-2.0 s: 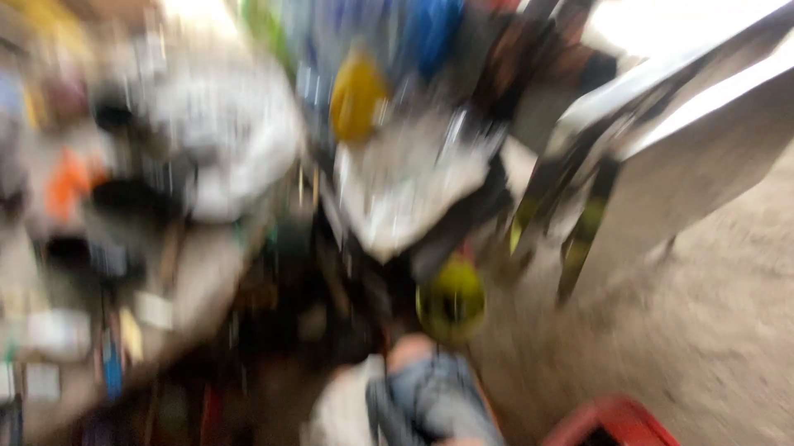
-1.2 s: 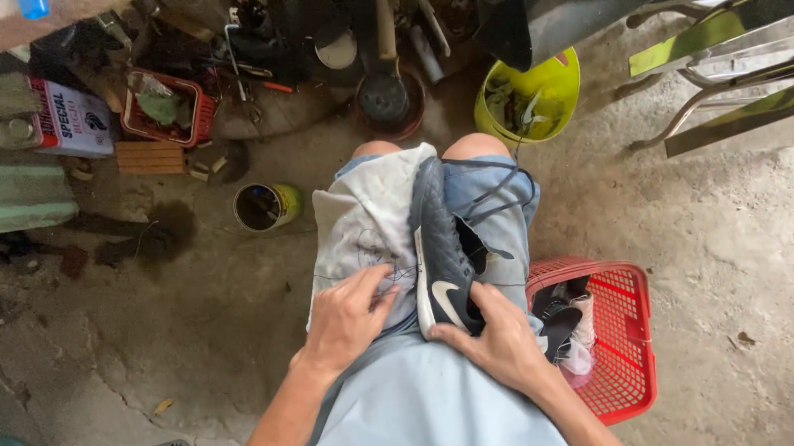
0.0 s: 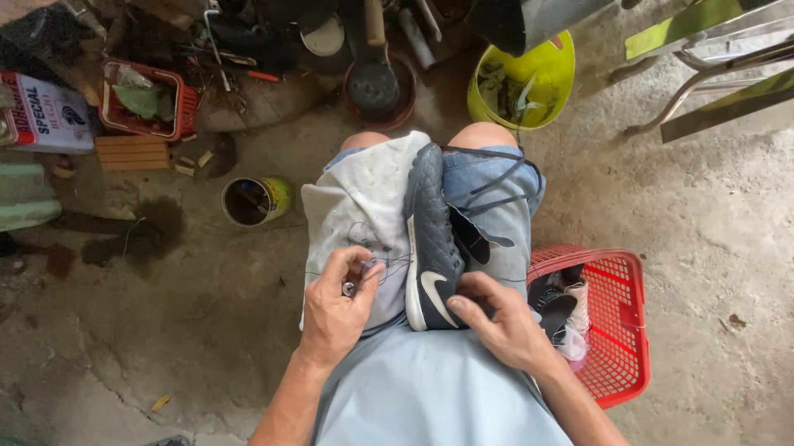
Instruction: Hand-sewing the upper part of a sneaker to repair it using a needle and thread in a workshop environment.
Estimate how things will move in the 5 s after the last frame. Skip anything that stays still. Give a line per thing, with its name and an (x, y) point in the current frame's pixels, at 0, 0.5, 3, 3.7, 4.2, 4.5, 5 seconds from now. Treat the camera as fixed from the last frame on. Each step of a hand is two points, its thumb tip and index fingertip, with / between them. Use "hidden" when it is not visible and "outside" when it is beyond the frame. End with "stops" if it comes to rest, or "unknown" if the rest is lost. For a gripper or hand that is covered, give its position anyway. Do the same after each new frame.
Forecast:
wooden-handled sewing awl: (350, 289) (400, 288) hidden (363, 293) (403, 289) (403, 286) (394, 282)
thin black thread: (365, 244) (354, 257) hidden (371, 235) (375, 246) (379, 254) (384, 249)
left hand: (382, 271)/(369, 261) (388, 276)/(403, 263) (393, 235)/(389, 224) (393, 285)/(386, 295) (411, 279)/(407, 261) (414, 274)/(419, 273) (408, 283)/(411, 270)
right hand: (454, 302)/(453, 294) (497, 311)/(512, 328) unknown

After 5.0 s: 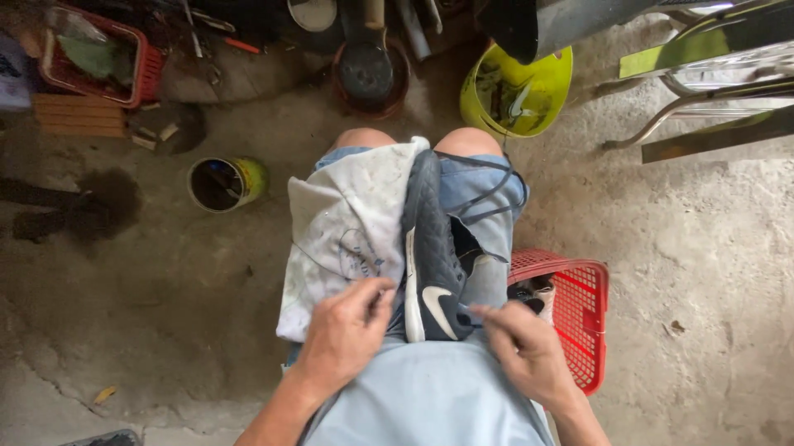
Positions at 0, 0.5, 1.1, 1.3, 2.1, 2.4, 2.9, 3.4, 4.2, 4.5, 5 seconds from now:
dark sneaker with white swoosh: (433, 250) (438, 210) (433, 204) stops
wooden-handled sewing awl: (376, 297) (344, 305) (385, 275) (386, 267) (389, 264) (389, 264) (388, 265) (400, 251) (401, 248) (402, 256) (396, 250)
thin black thread: (365, 258) (338, 248) stops
left hand: (391, 299)/(394, 285) (353, 323)/(352, 285) (370, 303)/(382, 274) (372, 298)/(384, 267) (368, 293)/(385, 261) (370, 294)/(385, 264) (364, 294)/(384, 262) (380, 278)/(395, 249) (369, 272)/(395, 251) (368, 277)/(398, 256) (364, 272)/(392, 253)
right hand: (487, 326)/(469, 308) (430, 302)/(435, 288) (413, 279)/(436, 285) (412, 278)/(425, 277) (420, 273)/(424, 276) (419, 273)/(423, 277) (417, 274)/(423, 280) (418, 273)/(434, 288) (426, 274)/(421, 269) stops

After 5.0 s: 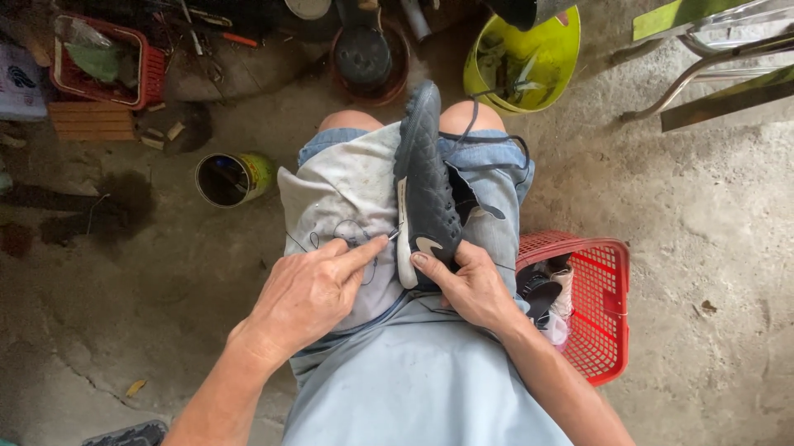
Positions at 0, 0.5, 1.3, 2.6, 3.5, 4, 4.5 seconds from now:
dark sneaker with white swoosh: (427, 187) (429, 188) (426, 179) (430, 189) (432, 178) (423, 190) (409, 209)
wooden-handled sewing awl: (390, 238) (394, 237) hidden (415, 231) (402, 234) (395, 236) (361, 246)
left hand: (357, 262)/(386, 242) (361, 259)/(392, 241) (389, 263)/(414, 231) (402, 240)/(425, 224) (400, 243)/(425, 224) (384, 247)/(397, 236) (353, 250)/(356, 252)
right hand: (423, 262)/(420, 252) (423, 263)/(421, 255) (430, 258)/(422, 254) (433, 256)/(426, 257) (437, 255)/(432, 256) (430, 272)/(421, 250) (554, 256)/(566, 242)

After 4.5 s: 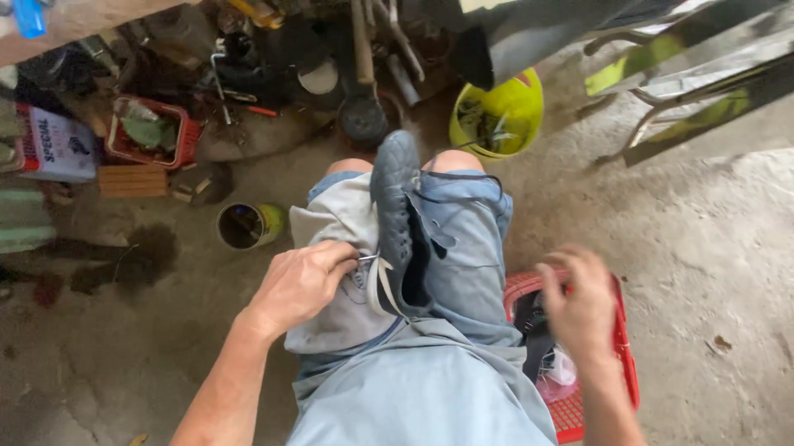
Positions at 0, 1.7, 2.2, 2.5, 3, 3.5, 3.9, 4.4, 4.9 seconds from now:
dark sneaker with white swoosh: (401, 225) (440, 208) (444, 204) (446, 202) (423, 223) stops
wooden-handled sewing awl: (361, 258) hidden hidden hidden (383, 246) (391, 243) hidden hidden hidden
right hand: (535, 268)/(544, 254) (437, 239)/(431, 251) unknown

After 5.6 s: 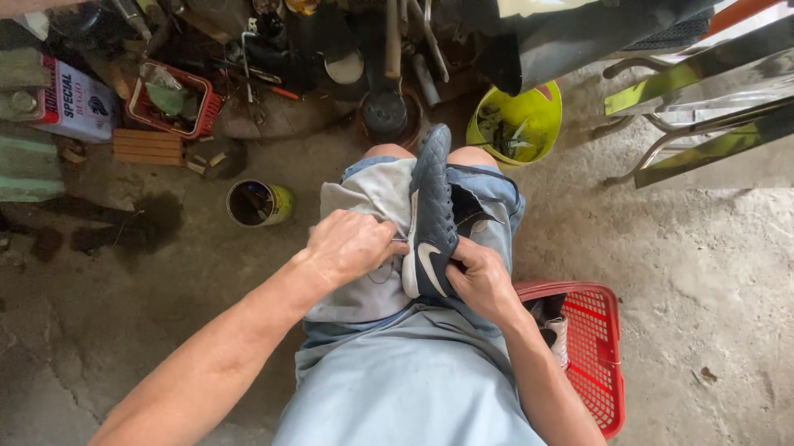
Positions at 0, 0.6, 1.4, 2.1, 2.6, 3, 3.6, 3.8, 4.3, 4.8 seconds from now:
wooden-handled sewing awl: (397, 240) (357, 256) (386, 269) (347, 265) (392, 279) (398, 257) (30, 347) (93, 337) (253, 313) (415, 289)
thin black thread: (380, 268) (383, 258) (358, 245) (386, 247) (351, 252) (336, 247) (346, 260) (351, 259) (371, 253) (363, 269)
left hand: (408, 249)/(376, 245) (395, 269)/(359, 273) (413, 276)/(401, 280) (388, 253)/(369, 263) (401, 267)/(384, 279) (402, 260)/(400, 250) outside (156, 258)/(146, 255) (402, 255)/(405, 256) (424, 266)/(427, 269)
right hand: (452, 265)/(433, 242) (498, 273)/(514, 291) (410, 288)/(463, 222) (478, 288)/(500, 308) (531, 301)/(546, 286) (462, 271)/(463, 257) (481, 278)/(501, 296) (537, 306)/(543, 319) (546, 261)/(541, 286) (541, 271)/(539, 294)

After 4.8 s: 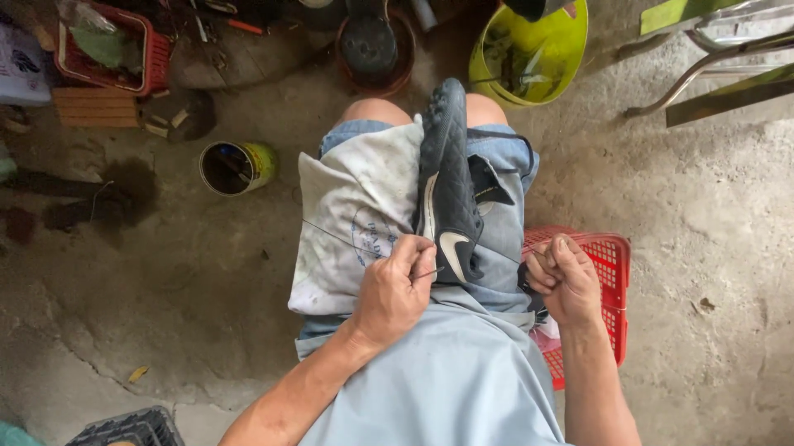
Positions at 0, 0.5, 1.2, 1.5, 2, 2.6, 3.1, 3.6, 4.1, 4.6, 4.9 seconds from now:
dark sneaker with white swoosh: (448, 186) (442, 185) (432, 156) (434, 155) (429, 153) (435, 148) (441, 147) (443, 146) (424, 160) (432, 156) (422, 163)
wooden-handled sewing awl: (419, 276) (373, 255) (385, 239) (388, 234) (394, 221) hidden hidden hidden (398, 225) (389, 221) (384, 218)
thin black thread: (360, 242) (355, 223) (355, 223) (355, 223) (355, 223) (355, 223) (355, 223) (355, 223) (355, 223) hidden hidden
left hand: (429, 250)/(432, 252) (375, 295)/(367, 254) (367, 269)/(385, 246) (364, 264)/(386, 242) (361, 256)/(388, 233) (373, 241)/(411, 213) (382, 236)/(417, 212) (398, 226)/(422, 205) (374, 250)/(396, 227) (395, 234)/(420, 213) (378, 231)/(385, 220)
right hand: (559, 240)/(556, 265) (443, 279)/(467, 237) (416, 242)/(426, 244) (413, 244)/(422, 242) (413, 240)/(419, 229) (422, 235)/(422, 217) (424, 230)/(423, 223) (429, 233)/(427, 229) (420, 243)/(430, 231) (422, 237)/(434, 238) (441, 257)/(437, 228)

